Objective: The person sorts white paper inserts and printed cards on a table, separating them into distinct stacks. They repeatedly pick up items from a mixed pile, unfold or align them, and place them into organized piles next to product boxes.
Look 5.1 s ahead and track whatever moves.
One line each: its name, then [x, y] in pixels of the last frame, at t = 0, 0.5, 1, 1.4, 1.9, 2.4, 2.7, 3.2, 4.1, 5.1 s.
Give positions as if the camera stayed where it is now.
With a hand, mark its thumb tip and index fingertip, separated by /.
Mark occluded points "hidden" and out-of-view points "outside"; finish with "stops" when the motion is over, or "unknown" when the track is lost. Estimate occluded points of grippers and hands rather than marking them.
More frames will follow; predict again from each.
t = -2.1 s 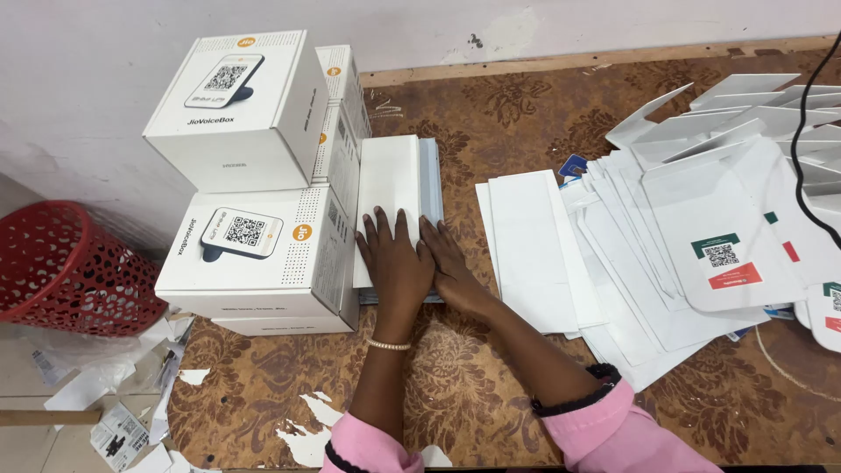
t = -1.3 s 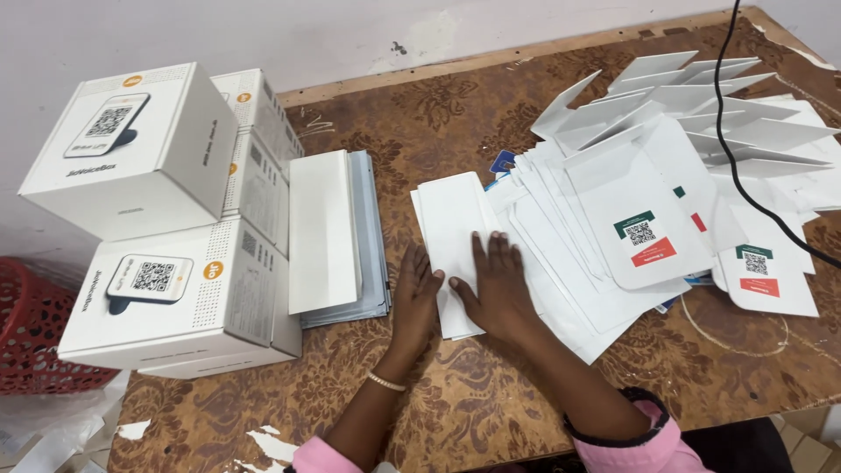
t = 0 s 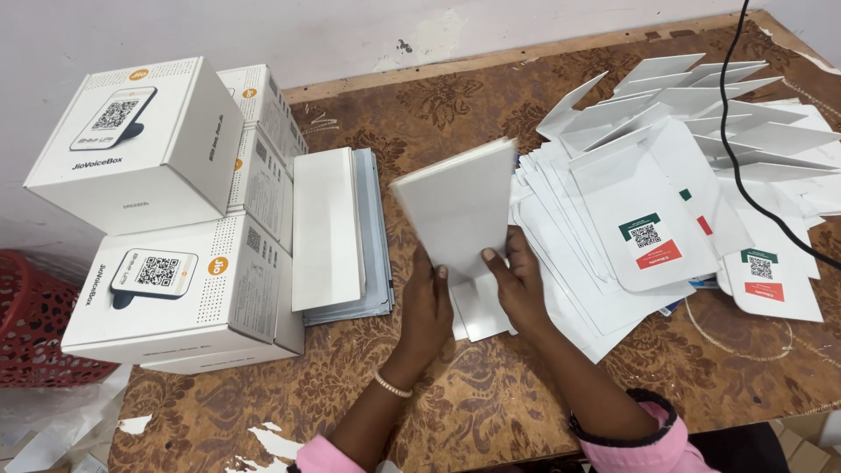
bunch of white paper inserts: [460, 210] [422, 209] [329, 223] [324, 223] stops
bunch of white paper inserts: [478, 305] [478, 305] [478, 305] [478, 305] [478, 305] [462, 263] [457, 263] [456, 264] [453, 267] [440, 242]
left hand: [441, 268]/[430, 232] [419, 275]/[383, 228] [354, 251]/[331, 231] [362, 256]/[339, 231] [360, 262]/[342, 234] [451, 285]/[424, 245] [442, 278]/[410, 250] [432, 274]/[417, 244] [448, 279]/[404, 250] [430, 267]/[386, 238]
right hand: [480, 253]/[483, 230] [456, 263]/[462, 220] [372, 278]/[370, 233] [379, 278]/[362, 238] [373, 274]/[362, 237] [485, 253]/[498, 228] [470, 272]/[488, 241] [469, 266]/[484, 233] [463, 282]/[486, 259] [459, 265]/[467, 234]

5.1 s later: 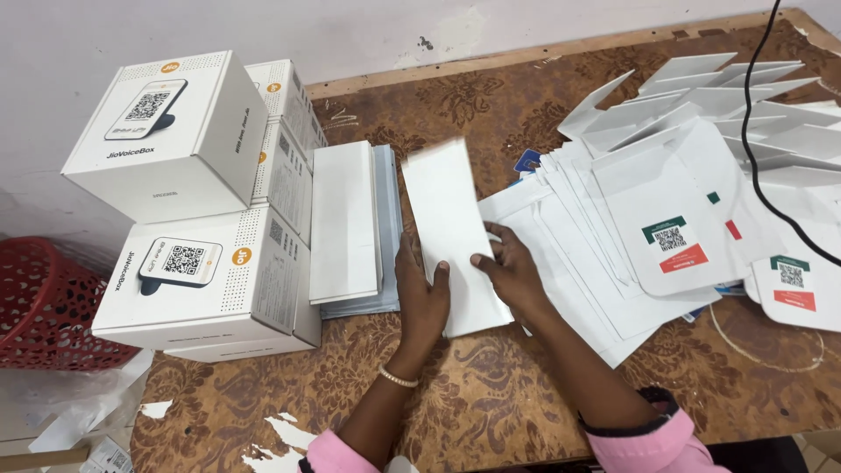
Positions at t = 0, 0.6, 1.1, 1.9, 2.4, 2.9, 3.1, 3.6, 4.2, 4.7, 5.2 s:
bunch of white paper inserts: [455, 238] [431, 185] [345, 218] [344, 213] stops
left hand: [444, 262]/[401, 233] [419, 263]/[392, 218] [364, 323]/[335, 312] [409, 290]/[360, 226] [407, 288]/[361, 224] [403, 287]/[355, 241] [403, 288]/[354, 245] [357, 308]/[380, 307] [358, 304]/[379, 296] [353, 304]/[373, 298] [490, 280]/[499, 278]
right hand: [474, 260]/[482, 230] [452, 259]/[463, 207] [374, 248]/[389, 217] [400, 215]/[380, 202] [370, 225]/[379, 194] [373, 233]/[376, 200] [384, 244]/[379, 214] [384, 238]/[383, 214] [386, 243]/[378, 217] [370, 273]/[376, 230] [561, 208]/[562, 190]

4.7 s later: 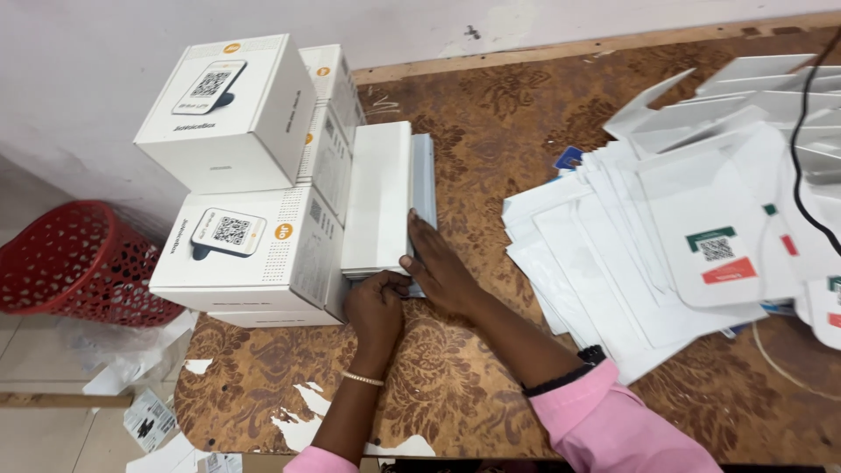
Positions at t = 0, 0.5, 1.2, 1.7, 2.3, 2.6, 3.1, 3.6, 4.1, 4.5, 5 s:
white folded QR standee: [706, 230] [706, 230] [707, 214] [667, 212] [586, 197] [583, 199] [556, 183] [501, 156] [481, 133] [473, 130] [468, 129]
left hand: [384, 286]/[403, 281] [522, 275]/[532, 274] [564, 241]/[575, 234] [561, 238]/[568, 235] [530, 212]/[534, 212] [541, 214]/[535, 206] [557, 238]/[552, 217] [482, 194]/[479, 176] [473, 206]/[457, 170] [470, 201]/[443, 166] [467, 208]/[446, 171]
right hand: [403, 257]/[412, 215] [605, 209]/[608, 189] [654, 252]/[771, 208] [679, 227]/[725, 195] [582, 257]/[586, 210] [591, 271]/[619, 196] [563, 250]/[627, 183] [525, 206]/[566, 160] [509, 173]/[518, 161] [498, 185]/[510, 146] [484, 205]/[503, 153]

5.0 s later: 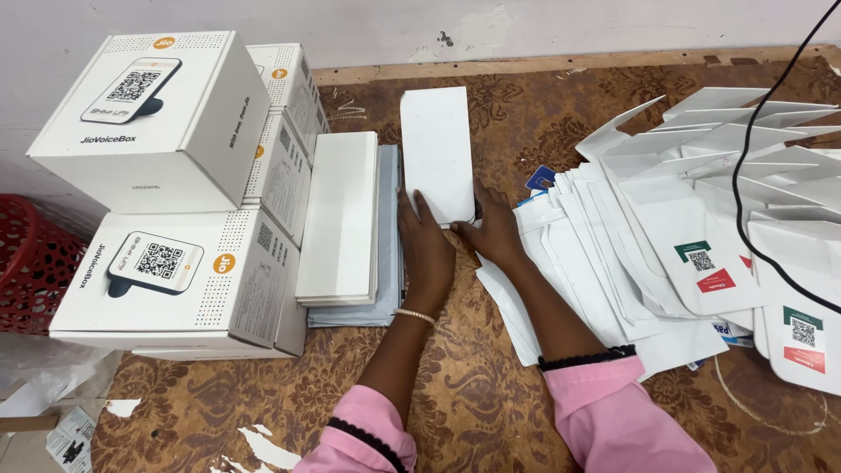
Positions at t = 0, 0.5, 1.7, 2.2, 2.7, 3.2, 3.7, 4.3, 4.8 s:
white folded QR standee: [438, 156] [450, 168] [440, 177] [440, 177] [440, 177] hidden hidden hidden hidden
white folded QR standee: [687, 242] [687, 242] [601, 146] [451, 144] [457, 119] [438, 151] stops
red and white Airtel QR standee: hidden hidden [659, 213] [659, 213] [659, 213] [659, 213] [659, 213] [651, 205] [631, 209]
left hand: [435, 234]/[414, 193] [464, 237]/[455, 207] [505, 233]/[493, 201] [457, 211]/[444, 185] [440, 214]/[413, 178] [454, 230]/[415, 204] [491, 241]/[486, 207] [496, 248]/[494, 226] [558, 255]/[554, 222]
right hand: [453, 229]/[474, 174] [567, 193]/[584, 175] [575, 194]/[578, 180] [487, 204]/[497, 179] [474, 188]/[484, 165] [469, 210]/[475, 188] [572, 186]/[586, 171] [599, 214]/[655, 198] [588, 232]/[634, 189]

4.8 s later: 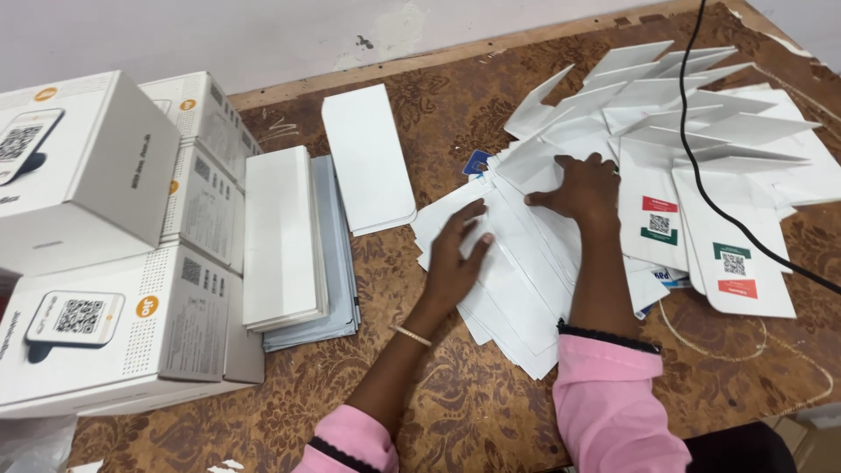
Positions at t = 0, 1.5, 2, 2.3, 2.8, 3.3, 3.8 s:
red and white Airtel QR standee: [559, 177] [400, 112] [372, 142] [370, 147] [372, 147] [361, 151] [361, 151]
left hand: [491, 234]/[482, 204] [356, 206]/[332, 165] [387, 217]/[340, 196] [397, 222]/[341, 202] [388, 220]/[346, 200] [469, 244]/[461, 216] [497, 242]/[495, 229]
right hand: [525, 206]/[561, 158] [407, 173]/[417, 144] [405, 191]/[405, 157] [404, 196]/[404, 161] [405, 201]/[403, 169] [523, 204]/[540, 182] [596, 219]/[652, 205]

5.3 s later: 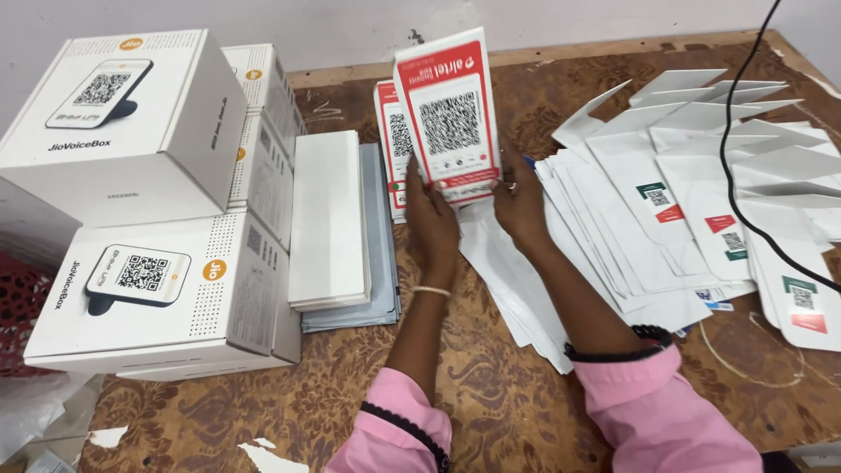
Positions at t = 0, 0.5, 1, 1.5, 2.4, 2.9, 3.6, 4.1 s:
red and white Airtel QR standee: [449, 121] [422, 114] [419, 118] [420, 128] [415, 120] stops
red and white Airtel QR standee: [647, 184] [647, 184] [647, 184] [647, 184] [652, 181] [658, 177] [532, 184] [493, 130]
left hand: [434, 182]/[409, 155] [405, 189]/[385, 145] [420, 185]/[393, 144] [433, 199]/[400, 163] [528, 225]/[529, 204] [528, 224]/[529, 204] [509, 222]/[508, 188] [448, 179]/[448, 146]
right hand: [496, 181]/[504, 133] [462, 171]/[465, 153] [466, 165]/[463, 147] [461, 181]/[463, 171] [622, 199]/[658, 181] [635, 189]/[644, 199] [566, 198]/[568, 179] [519, 180]/[527, 134]

